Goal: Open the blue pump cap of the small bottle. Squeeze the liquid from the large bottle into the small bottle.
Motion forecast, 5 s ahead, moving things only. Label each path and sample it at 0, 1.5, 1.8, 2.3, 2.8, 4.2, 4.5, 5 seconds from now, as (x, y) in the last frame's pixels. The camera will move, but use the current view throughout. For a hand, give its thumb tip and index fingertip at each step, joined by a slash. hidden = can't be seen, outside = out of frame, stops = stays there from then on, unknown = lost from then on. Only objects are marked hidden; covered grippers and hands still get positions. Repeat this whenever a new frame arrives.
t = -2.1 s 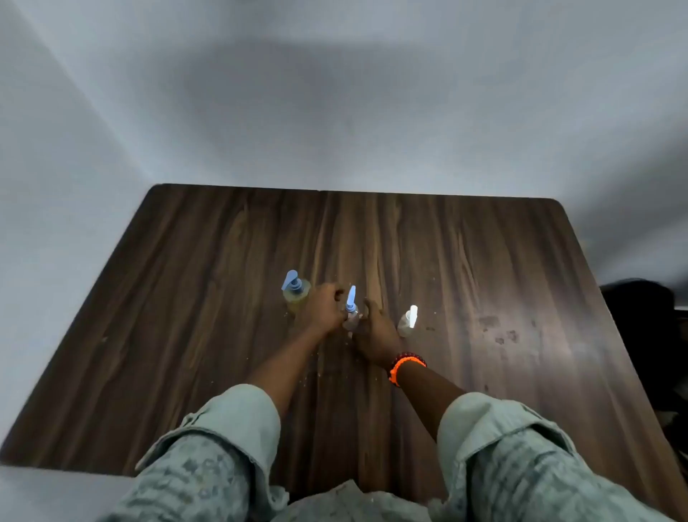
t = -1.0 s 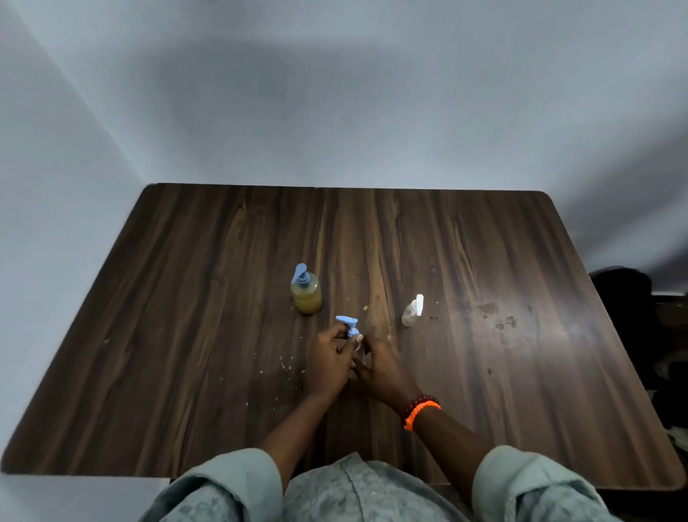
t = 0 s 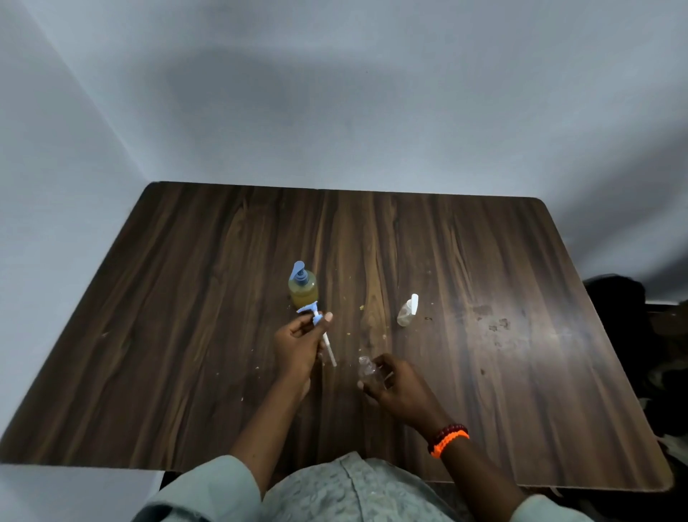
small clear plastic bottle: (370, 373) (291, 361) (288, 363) (285, 354) (321, 362) (338, 381) stops
small blue pump cap with dip tube: (318, 322) (281, 359) (283, 374) stops
large pump bottle of yellow liquid: (303, 287) (303, 287) (303, 287) (313, 293) (368, 368) (378, 400) (373, 404) (377, 400)
left hand: (333, 325)/(328, 325) (297, 363)/(295, 355) (296, 372)/(289, 356) (294, 366)/(285, 344) (328, 379)/(323, 351) (350, 396)/(349, 364) (346, 394)/(345, 363) (344, 395)/(344, 363)
right hand: (360, 382)/(369, 367) (322, 353)/(316, 342) (305, 314)/(324, 272) (294, 305)/(308, 287) (337, 373)/(366, 330) (350, 400)/(363, 354) (345, 408)/(362, 349) (349, 401)/(363, 352)

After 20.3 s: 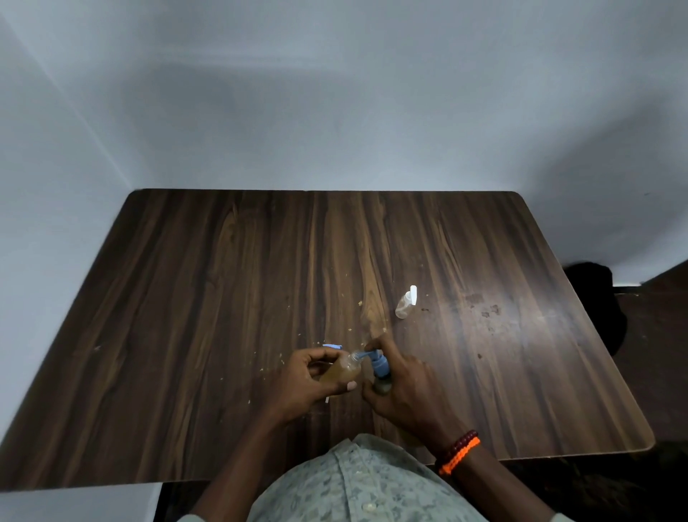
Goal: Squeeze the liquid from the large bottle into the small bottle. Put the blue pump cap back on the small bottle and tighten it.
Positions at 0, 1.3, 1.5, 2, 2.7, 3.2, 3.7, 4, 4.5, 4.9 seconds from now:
small clear plastic bottle: (344, 369) (341, 366) (345, 368) (345, 367) (343, 364) (342, 365) (302, 352) (281, 367) (285, 373) (293, 372)
large pump bottle of yellow liquid: (383, 383) (382, 383) (384, 381) (383, 380) (384, 381) (380, 380) (332, 346) (300, 301) (286, 297) (289, 303)
left hand: (352, 387)/(344, 356) (352, 383)/(345, 353) (354, 384)/(347, 354) (355, 384)/(348, 354) (354, 381)/(348, 352) (355, 380)/(348, 350) (311, 367)/(303, 338) (292, 382)/(282, 354) (298, 387)/(288, 360) (303, 384)/(293, 357)
right hand: (359, 380)/(367, 348) (358, 380)/(366, 342) (360, 377)/(369, 345) (359, 377)/(368, 344) (359, 378)/(367, 340) (353, 391)/(359, 347) (321, 353)/(315, 324) (291, 317)/(287, 290) (290, 305)/(291, 299) (289, 316)/(280, 299)

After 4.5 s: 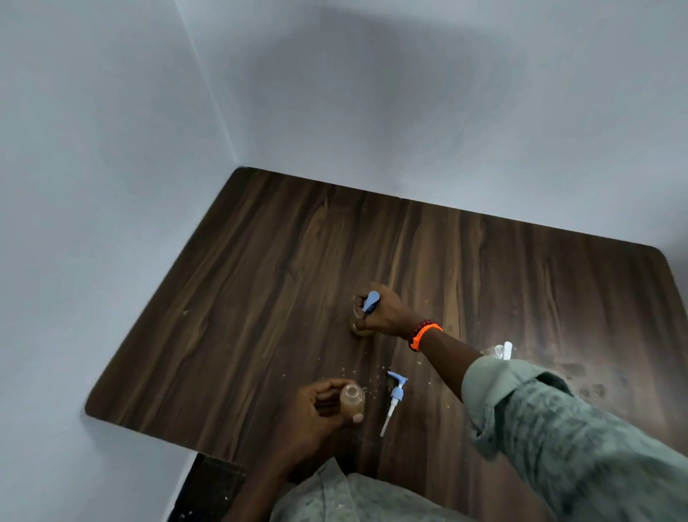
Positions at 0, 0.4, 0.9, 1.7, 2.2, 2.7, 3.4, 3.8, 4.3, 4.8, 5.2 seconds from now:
small clear plastic bottle: (351, 400) (359, 401) (362, 400) (395, 408) (409, 409) (415, 409) (423, 418) (427, 421) (426, 427) (422, 427) (425, 413)
small blue pump cap with dip tube: (397, 394) (397, 394) (397, 396) (457, 377) (455, 387) (438, 406) (451, 411) (452, 413) (455, 418) (451, 420) (451, 405)
left hand: (362, 421)/(356, 387) (368, 419)/(361, 384) (370, 421)/(366, 384) (399, 429)/(403, 394) (416, 431)/(417, 392) (423, 423)/(430, 390) (435, 432)/(443, 404) (436, 435)/(445, 405) (438, 434)/(445, 408) (431, 434)/(440, 407) (437, 423)/(442, 390)
right hand: (367, 325)/(370, 320) (363, 336)/(358, 316) (395, 370)/(412, 362) (448, 379)/(453, 365) (446, 395)/(454, 373) (430, 407)/(431, 387) (431, 417)/(456, 374) (434, 419)/(483, 360) (435, 421)/(469, 373) (423, 421)/(458, 368) (433, 406)/(461, 381)

